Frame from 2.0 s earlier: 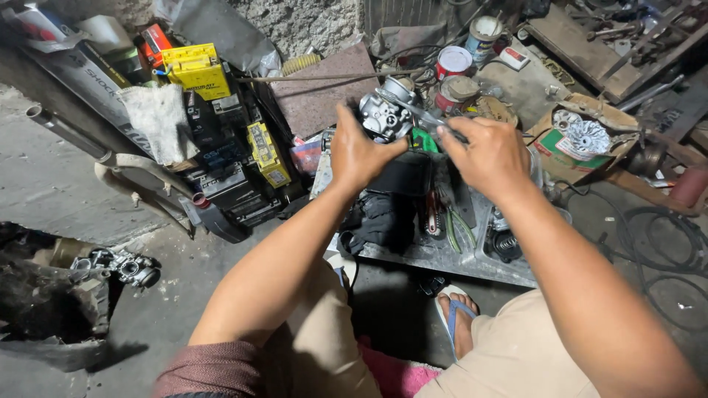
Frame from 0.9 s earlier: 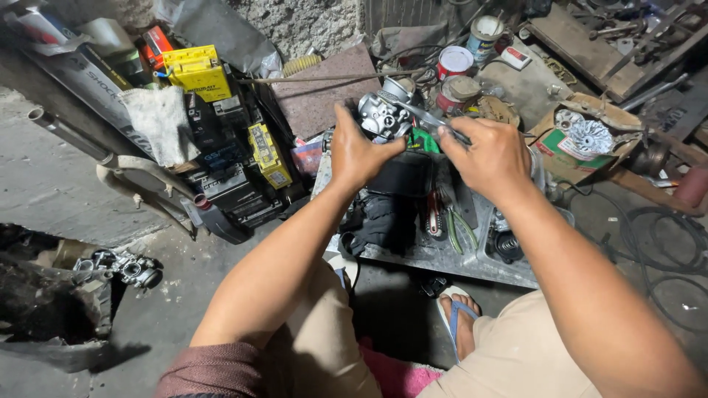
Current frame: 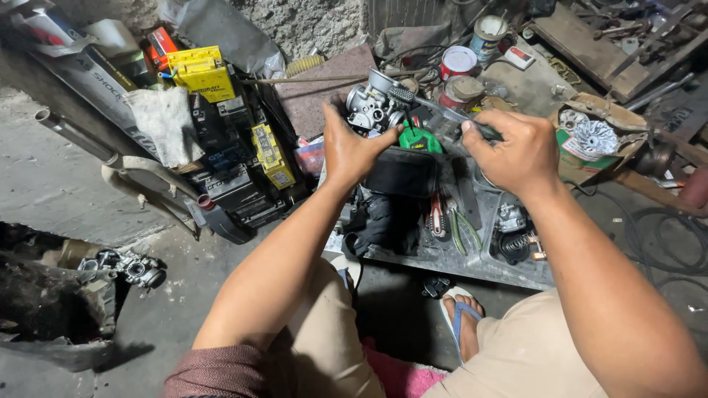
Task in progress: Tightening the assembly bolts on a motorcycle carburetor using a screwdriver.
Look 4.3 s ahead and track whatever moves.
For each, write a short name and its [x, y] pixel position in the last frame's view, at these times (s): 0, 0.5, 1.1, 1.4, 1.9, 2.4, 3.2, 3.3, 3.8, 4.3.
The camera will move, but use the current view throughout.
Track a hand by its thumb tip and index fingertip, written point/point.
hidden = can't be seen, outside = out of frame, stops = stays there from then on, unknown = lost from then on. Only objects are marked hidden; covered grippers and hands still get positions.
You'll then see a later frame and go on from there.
silver metal carburetor: [374, 107] [375, 107] [387, 113] [379, 109] stops
small wire brush with green and black handle: [440, 109] [443, 110] [433, 114] [455, 95] [450, 113] [450, 114] [447, 114] [447, 115] [451, 107] [450, 106]
left hand: [396, 131]/[348, 106] [392, 131]/[348, 106] [404, 143]/[361, 107] [398, 137]/[351, 107] [396, 136]/[348, 105] [395, 136]/[344, 100] [395, 136]/[337, 99] [395, 138]/[340, 101] [394, 133]/[343, 109] [392, 129]/[347, 112]
right hand: [469, 126]/[479, 127] [470, 128]/[478, 126] [457, 135]/[462, 128] [480, 115]/[486, 119] [472, 123]/[485, 131] [474, 128]/[486, 128] [468, 128]/[478, 125] [470, 127]/[477, 131] [469, 121]/[482, 121] [469, 121]/[484, 122]

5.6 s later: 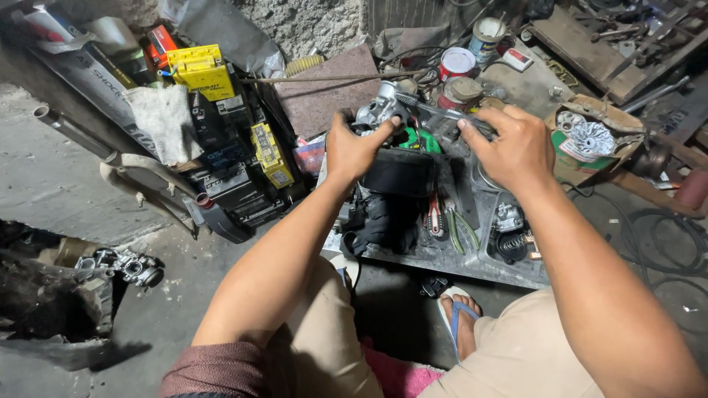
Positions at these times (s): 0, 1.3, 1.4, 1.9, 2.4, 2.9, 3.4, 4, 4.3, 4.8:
small wire brush with green and black handle: [445, 113] [451, 109] [438, 113] [459, 119] [451, 188] [449, 163] [459, 113] [436, 118] [431, 115] [421, 120]
left hand: [395, 122]/[356, 118] [388, 117]/[355, 119] [387, 118]/[355, 118] [363, 101]/[358, 120] [355, 88]/[376, 103] [349, 96]/[371, 109] [345, 105]/[371, 117] [344, 102]/[371, 120] [344, 100]/[367, 118] [343, 97]/[369, 112]
right hand: [464, 127]/[476, 122] [470, 119]/[479, 123] [459, 126]/[468, 128] [480, 134]/[489, 137] [460, 191]/[465, 181] [468, 173]/[470, 164] [481, 125]/[491, 123] [459, 126]/[466, 121] [458, 127]/[461, 123] [448, 135]/[451, 134]

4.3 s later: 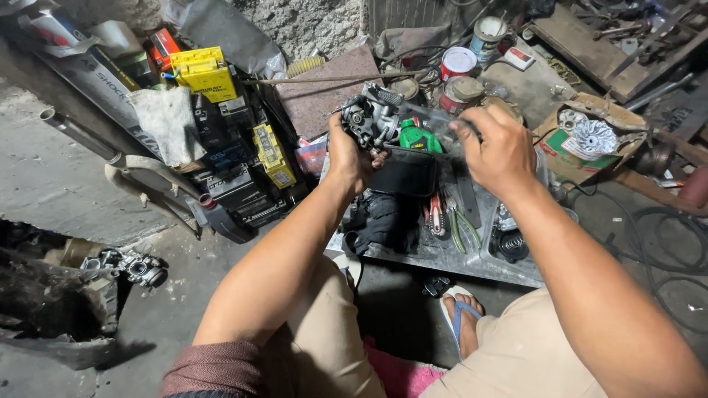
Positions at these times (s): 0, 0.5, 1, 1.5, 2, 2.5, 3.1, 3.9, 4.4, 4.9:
silver metal carburetor: [370, 118] [369, 115] [376, 113] [380, 110] [374, 106] [373, 104] [382, 105] [384, 106] [373, 107] [363, 106]
small wire brush with green and black handle: [429, 114] [420, 118] [416, 116] [420, 115] [418, 112] [421, 113] [423, 112] [422, 111] [419, 115] [417, 125]
left hand: [342, 99]/[365, 116] [341, 96]/[367, 111] [342, 99]/[369, 107] [348, 97]/[378, 104] [340, 93]/[371, 102] [340, 92]/[373, 100] [345, 93]/[379, 104] [348, 93]/[378, 105] [341, 96]/[371, 105] [325, 92]/[363, 111]
right hand: [456, 126]/[459, 121] [446, 133]/[449, 133] [438, 136]/[443, 139] [442, 131]/[446, 132] [442, 130]/[448, 133] [443, 134]/[448, 132] [445, 132]/[450, 129] [444, 134]/[449, 131] [442, 134]/[446, 132] [439, 138]/[447, 138]

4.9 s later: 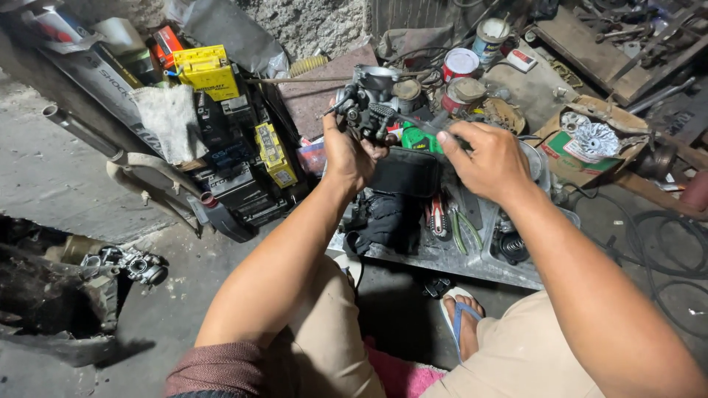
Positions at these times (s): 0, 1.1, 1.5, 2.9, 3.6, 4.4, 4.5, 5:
silver metal carburetor: [366, 106] [373, 109] [386, 111] [384, 107] [394, 109] [385, 107] stops
small wire brush with green and black handle: [420, 125] [428, 117] [422, 124] [437, 105] [442, 113] [444, 109] [446, 108] [458, 96]
left hand: [329, 92]/[366, 112] [340, 97]/[377, 113] [352, 93]/[381, 113] [373, 99]/[370, 111] [396, 112]/[366, 107] [382, 104]/[357, 108] [383, 104]/[358, 108] [373, 103]/[356, 109]
right hand: [442, 139]/[451, 138] [447, 132]/[459, 131] [443, 134]/[452, 135] [457, 122]/[465, 125] [456, 127]/[466, 125] [467, 127]/[480, 127] [468, 125]/[480, 128] [478, 117]/[488, 119]

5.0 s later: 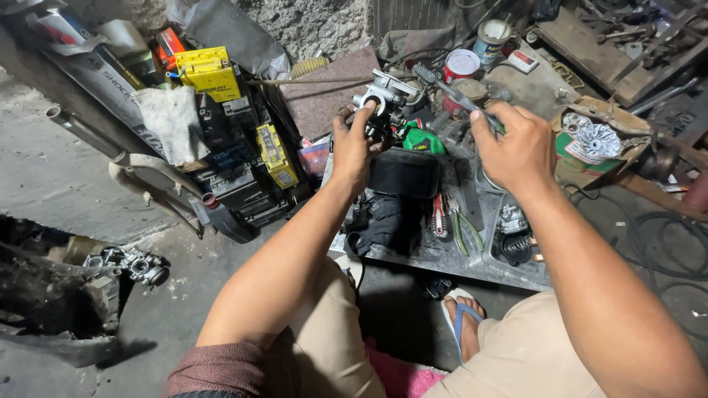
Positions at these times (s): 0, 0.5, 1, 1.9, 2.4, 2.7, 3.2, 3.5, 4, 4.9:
silver metal carburetor: [381, 105] [383, 105] [380, 107] [379, 108] [382, 103] [384, 102] [381, 103] [401, 110] [392, 105] [376, 107]
small wire brush with green and black handle: [457, 96] [453, 99] [443, 110] [444, 107] [436, 112] [436, 110] [439, 109] [437, 109] [447, 107] [439, 109]
left hand: [372, 103]/[355, 109] [373, 103]/[357, 106] [370, 104]/[352, 109] [369, 104]/[351, 110] [370, 99]/[352, 105] [379, 100]/[357, 103] [370, 101]/[349, 104] [398, 113]/[365, 101] [390, 112]/[356, 96] [390, 119]/[339, 93]
right hand: [477, 117]/[486, 119] [474, 118]/[482, 123] [467, 124]/[476, 127] [464, 125]/[474, 127] [456, 127]/[468, 128] [455, 126]/[467, 127] [461, 126]/[470, 129] [459, 127]/[466, 129] [468, 123]/[475, 124] [458, 125]/[469, 123]

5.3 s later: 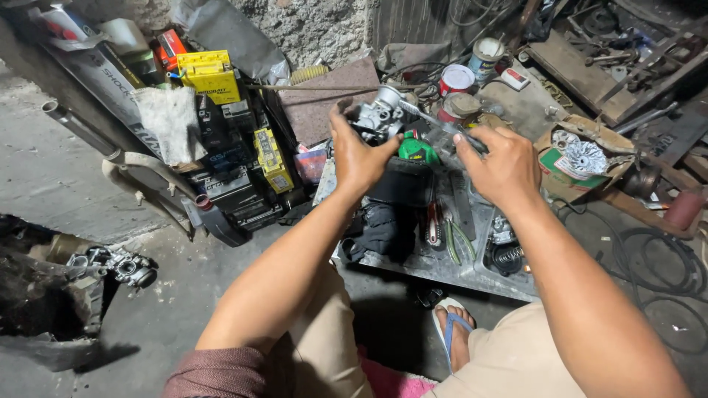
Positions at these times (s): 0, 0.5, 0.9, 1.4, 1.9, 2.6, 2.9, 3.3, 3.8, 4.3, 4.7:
silver metal carburetor: [378, 116] [382, 116] [400, 119] [398, 121] [409, 121] [393, 118] [386, 119] [387, 118] [378, 120] [384, 121] [391, 126]
small wire brush with green and black handle: [440, 124] [442, 125] [452, 121] [453, 122] [458, 123] [443, 123] [443, 128] [444, 128] [443, 131] stops
left hand: [400, 139]/[349, 102] [395, 145]/[346, 100] [402, 152]/[383, 94] [397, 148]/[400, 94] [396, 151]/[407, 94] [402, 149]/[362, 84] [403, 142]/[347, 87] [404, 142]/[348, 90] [394, 135]/[334, 92] [397, 133]/[339, 99] [397, 135]/[345, 109]
right hand: [461, 143]/[469, 139] [463, 141]/[473, 140] [467, 138]/[476, 138] [475, 143]/[481, 144] [474, 139]/[487, 137] [463, 142]/[473, 136] [462, 145]/[473, 138] [463, 145]/[471, 139] [461, 146]/[471, 147] [464, 149]/[468, 151] [459, 152]/[462, 153]

